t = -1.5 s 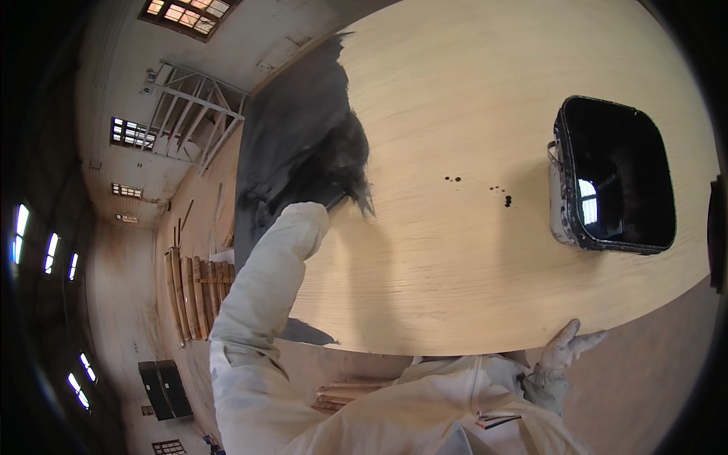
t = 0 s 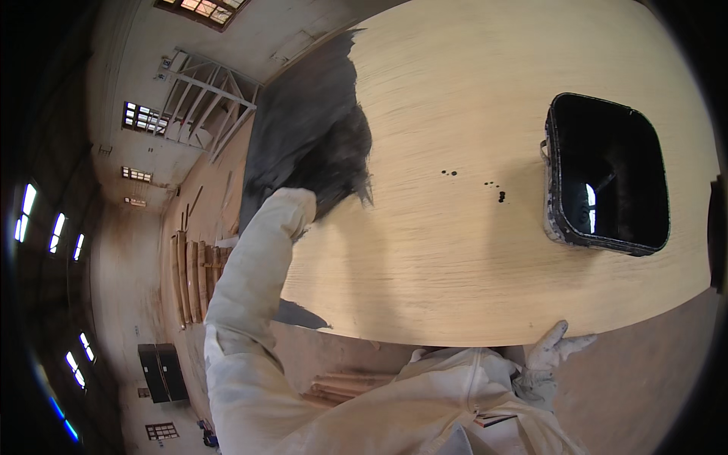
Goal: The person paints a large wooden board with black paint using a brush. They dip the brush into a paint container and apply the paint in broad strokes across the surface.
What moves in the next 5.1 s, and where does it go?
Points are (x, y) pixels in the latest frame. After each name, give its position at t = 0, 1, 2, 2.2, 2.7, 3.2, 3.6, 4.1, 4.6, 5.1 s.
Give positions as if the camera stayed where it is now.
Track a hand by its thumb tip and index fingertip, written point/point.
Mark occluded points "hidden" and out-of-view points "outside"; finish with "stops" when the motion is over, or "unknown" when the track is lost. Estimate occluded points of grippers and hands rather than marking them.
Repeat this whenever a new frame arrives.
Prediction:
wide black paint brush (spreader): (318, 208) (358, 179) (338, 217) (306, 232) (329, 211) (348, 214) (351, 227) (358, 193) (288, 201) (287, 212)
left hand: (325, 195)/(318, 195) (330, 196)/(329, 196) (306, 237)/(305, 236) (299, 239)/(298, 237) (318, 226)/(317, 223) (341, 240)/(339, 235) (375, 252)/(383, 263) (314, 348)/(323, 338) (345, 382)/(350, 378) (347, 379)/(352, 374)
right hand: (566, 323)/(598, 327) (568, 319)/(597, 331) (570, 315)/(600, 330) (567, 312)/(599, 329) (564, 325)/(598, 323) (495, 323)/(509, 292) (364, 252)/(380, 227) (370, 200)/(372, 180) (297, 182)/(290, 183) (284, 191)/(279, 195)

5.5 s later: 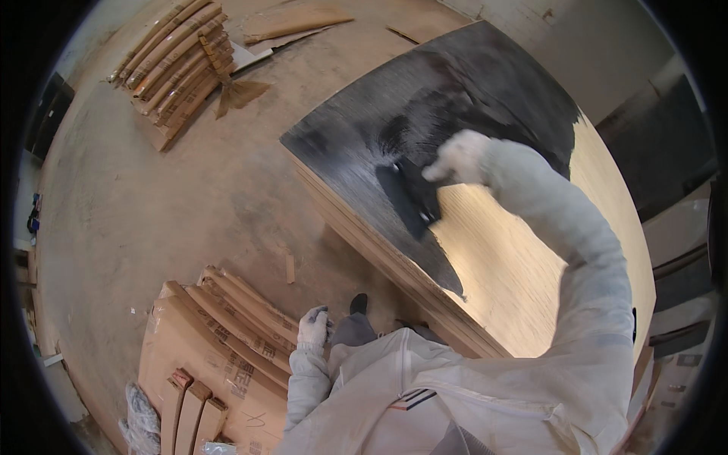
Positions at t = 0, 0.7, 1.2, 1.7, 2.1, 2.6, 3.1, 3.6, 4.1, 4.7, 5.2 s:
wide black paint brush (spreader): (411, 195) (473, 256) (436, 251) (440, 255) (439, 264) (459, 281) (481, 299) (488, 301) (497, 330) (512, 328) (489, 288)
left hand: (324, 313)/(327, 309) (337, 295)/(340, 293) (347, 322)/(349, 316) (362, 396)/(356, 387) (343, 433)/(329, 429) (338, 431)/(321, 430) (334, 436)/(317, 436) stops
right hand: (452, 173)/(434, 174) (518, 259)/(499, 251) (481, 227)/(459, 236) (473, 228)/(451, 236) (472, 232)/(448, 240) (494, 258)/(473, 261) (516, 281)/(499, 283) (522, 286)/(505, 286) (530, 312)/(513, 311) (541, 304)/(523, 308) (520, 262)/(500, 267)

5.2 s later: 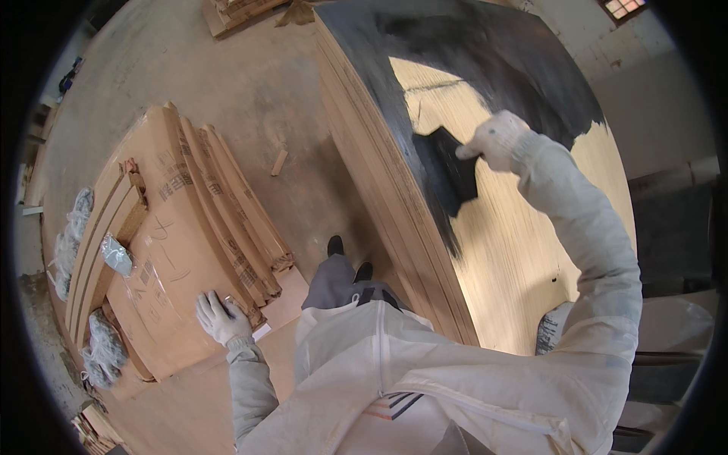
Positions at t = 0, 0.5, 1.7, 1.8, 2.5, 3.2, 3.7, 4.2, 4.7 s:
wide black paint brush (spreader): (448, 168) (453, 164) (609, 370) (608, 367) (599, 363) (574, 345) (575, 368) (576, 386) (591, 387)
square bucket of black paint: (553, 331) (553, 331) (553, 331) (553, 331) (569, 332) (555, 336) (561, 343) (568, 376) (572, 376)
left hand: (225, 303)/(209, 291) (225, 288)/(213, 277) (540, 340)/(540, 320) (556, 334)/(552, 314) (581, 328)/(574, 328) (562, 325)/(557, 325) (567, 340)/(562, 339) (570, 378)/(574, 364) (547, 340)/(548, 324)
right hand: (489, 147)/(466, 149) (486, 145)/(471, 148) (597, 410)/(611, 390) (597, 405)/(609, 386) (595, 387)/(597, 380) (566, 368)/(567, 364) (564, 361)/(564, 358) (574, 395)/(576, 388) (586, 406)/(592, 403)

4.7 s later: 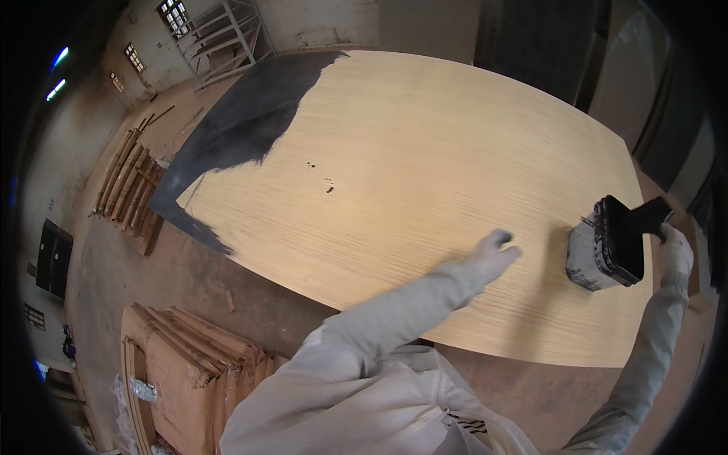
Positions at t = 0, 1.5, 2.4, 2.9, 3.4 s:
wide black paint brush (spreader): (645, 218) (508, 185) (522, 171) (310, 175) (296, 173)
left hand: (520, 251)/(509, 237) (280, 261)/(278, 251) (271, 257)/(274, 249) (272, 261)/(273, 248) (283, 272)/(284, 257)
right hand: (664, 241)/(666, 229) (514, 191)/(518, 197) (524, 177)/(526, 181) (319, 178)/(324, 181) (307, 170)/(311, 168)

